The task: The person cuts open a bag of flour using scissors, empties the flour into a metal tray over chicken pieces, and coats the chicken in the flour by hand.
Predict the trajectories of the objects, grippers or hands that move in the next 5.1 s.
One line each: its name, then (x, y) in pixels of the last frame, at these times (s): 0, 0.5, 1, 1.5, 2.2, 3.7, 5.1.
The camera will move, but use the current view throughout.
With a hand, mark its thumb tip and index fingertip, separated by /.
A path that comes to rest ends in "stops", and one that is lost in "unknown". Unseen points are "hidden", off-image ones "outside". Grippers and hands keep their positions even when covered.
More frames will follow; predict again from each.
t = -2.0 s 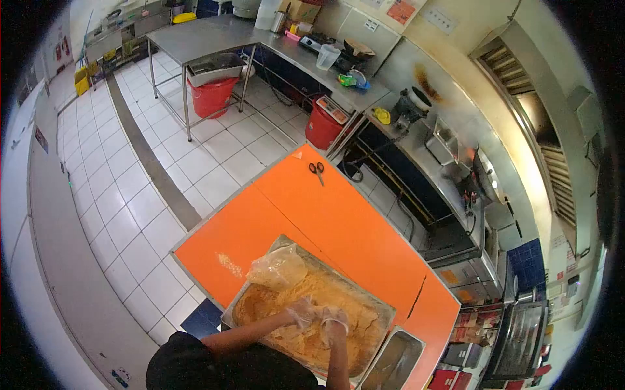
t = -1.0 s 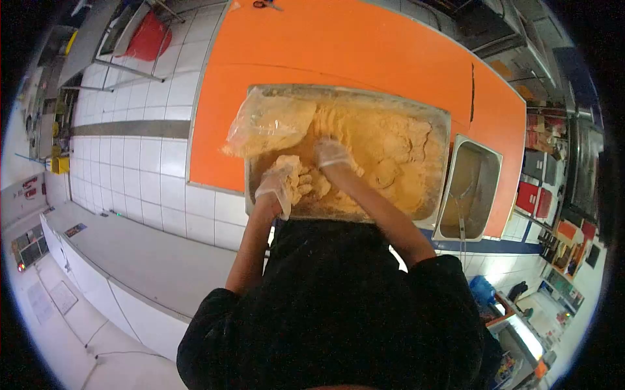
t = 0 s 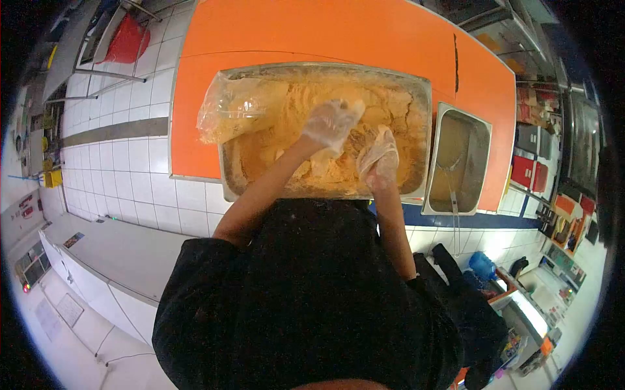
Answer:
flour-coated chicken piece: (376, 146) (374, 142) (372, 121) stops
flour-coated chicken piece: hidden hidden hidden (313, 124) (322, 113) (324, 112) (317, 99)
left hand: (348, 119)/(353, 111) (369, 155)/(367, 146) (341, 151)/(340, 138) (314, 131)/(313, 124) (316, 139)/(311, 140) (327, 120)/(317, 107) (316, 118)/(325, 101)
right hand: (387, 130)/(376, 125) (386, 120)/(360, 115) (380, 131)/(382, 114) (342, 136)/(344, 124) (355, 170)/(367, 172) (348, 127)/(352, 118) (340, 116)/(342, 106)

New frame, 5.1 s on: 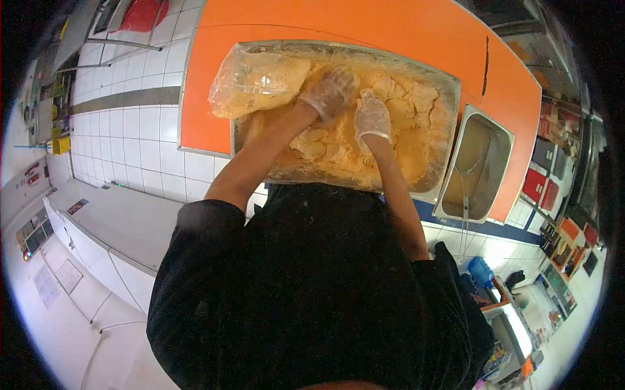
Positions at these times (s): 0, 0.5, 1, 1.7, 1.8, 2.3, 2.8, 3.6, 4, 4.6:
flour-coated chicken piece: (340, 82) (343, 103) hidden hidden hidden hidden hidden hidden hidden hidden
flour-coated chicken piece: hidden hidden hidden (341, 92) (341, 92) (341, 92) (329, 79) (326, 86) (350, 88) (380, 128)
left hand: (337, 101)/(348, 85) (349, 111)/(340, 92) (311, 142)/(308, 133) (329, 109)/(317, 101) (335, 118)/(328, 109) (346, 115)/(344, 119) (345, 91)/(332, 74) (314, 111)/(315, 97) (307, 111)/(307, 99) (334, 99)/(327, 94)
right hand: (362, 102)/(365, 92) (350, 102)/(352, 94) (345, 140)/(349, 137) (359, 150)/(371, 149) (358, 157)/(368, 156) (345, 137)/(350, 129) (356, 111)/(357, 106) (346, 122)/(348, 111) (343, 109)/(346, 104) (370, 134)/(377, 121)

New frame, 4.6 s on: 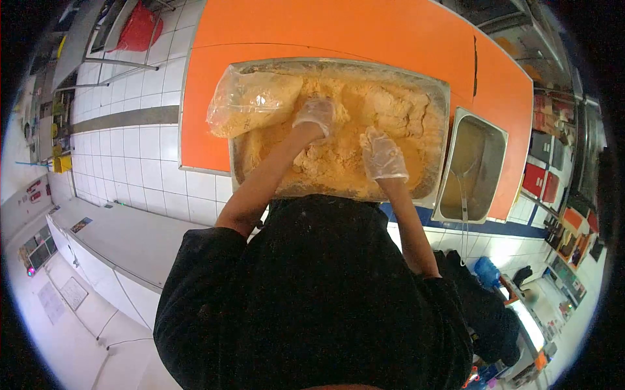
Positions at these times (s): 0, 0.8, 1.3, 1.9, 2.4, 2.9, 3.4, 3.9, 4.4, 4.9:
flour-coated chicken piece: (320, 99) (344, 105) stops
flour-coated chicken piece: hidden hidden hidden (308, 110) (331, 130) (319, 129) (317, 121) (317, 115) (322, 120) (322, 120)
left hand: (328, 113)/(321, 108) (309, 155)/(300, 145) (327, 158)/(325, 152) (326, 121)/(322, 115) (324, 136)/(313, 126) (313, 132)/(307, 123) (330, 124)/(321, 103) (331, 117)/(319, 106) (338, 160)/(346, 149) (326, 143)/(331, 140)
right hand: (364, 146)/(370, 132) (338, 149)/(346, 139) (353, 157)/(355, 143) (354, 142)/(356, 131) (330, 171)/(334, 170) (346, 143)/(343, 138) (330, 144)/(330, 140) (371, 149)/(391, 141) (367, 147)/(371, 143) (387, 159)/(394, 151)

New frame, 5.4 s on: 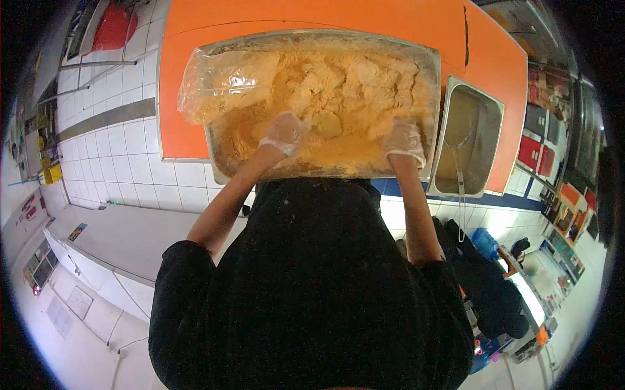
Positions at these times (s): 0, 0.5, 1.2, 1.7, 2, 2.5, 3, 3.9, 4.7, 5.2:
flour-coated chicken piece: (327, 124) (324, 122) hidden hidden hidden hidden (347, 109) (346, 112) (365, 105) (365, 107)
left hand: (303, 132)/(303, 127) (312, 142)/(314, 138) (322, 134)/(315, 128) (308, 134)/(306, 110) (297, 136)/(294, 114) (309, 126)/(302, 122) (343, 122)/(333, 102) (320, 144)/(325, 132) (311, 136)/(313, 124) (309, 130)/(310, 133)
right hand: (382, 131)/(394, 124) (345, 139)/(344, 131) (358, 125)/(358, 113) (319, 142)/(323, 135) (328, 141)/(330, 140) (358, 124)/(359, 122) (389, 120)/(394, 118) (344, 142)/(349, 144) (375, 115)/(379, 107) (347, 139)/(350, 138)

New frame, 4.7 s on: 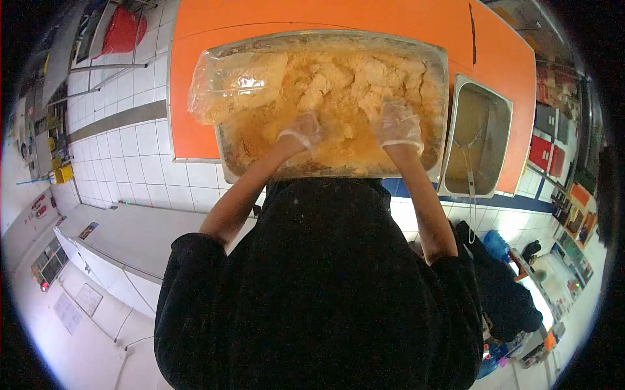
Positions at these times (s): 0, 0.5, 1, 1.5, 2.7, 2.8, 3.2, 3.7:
left hand: (320, 136)/(322, 124) (318, 130)/(319, 133) (329, 131)/(339, 121) (329, 130)/(328, 118) (289, 130)/(280, 122) (287, 136)/(279, 128) (303, 142)/(298, 129) (296, 143)/(297, 135)
right hand: (384, 114)/(388, 106) (357, 139)/(359, 138) (348, 134)/(357, 132) (350, 122)/(357, 111) (374, 111)/(376, 100) (379, 107)/(382, 99) (396, 102)/(397, 86) (354, 141)/(352, 133)

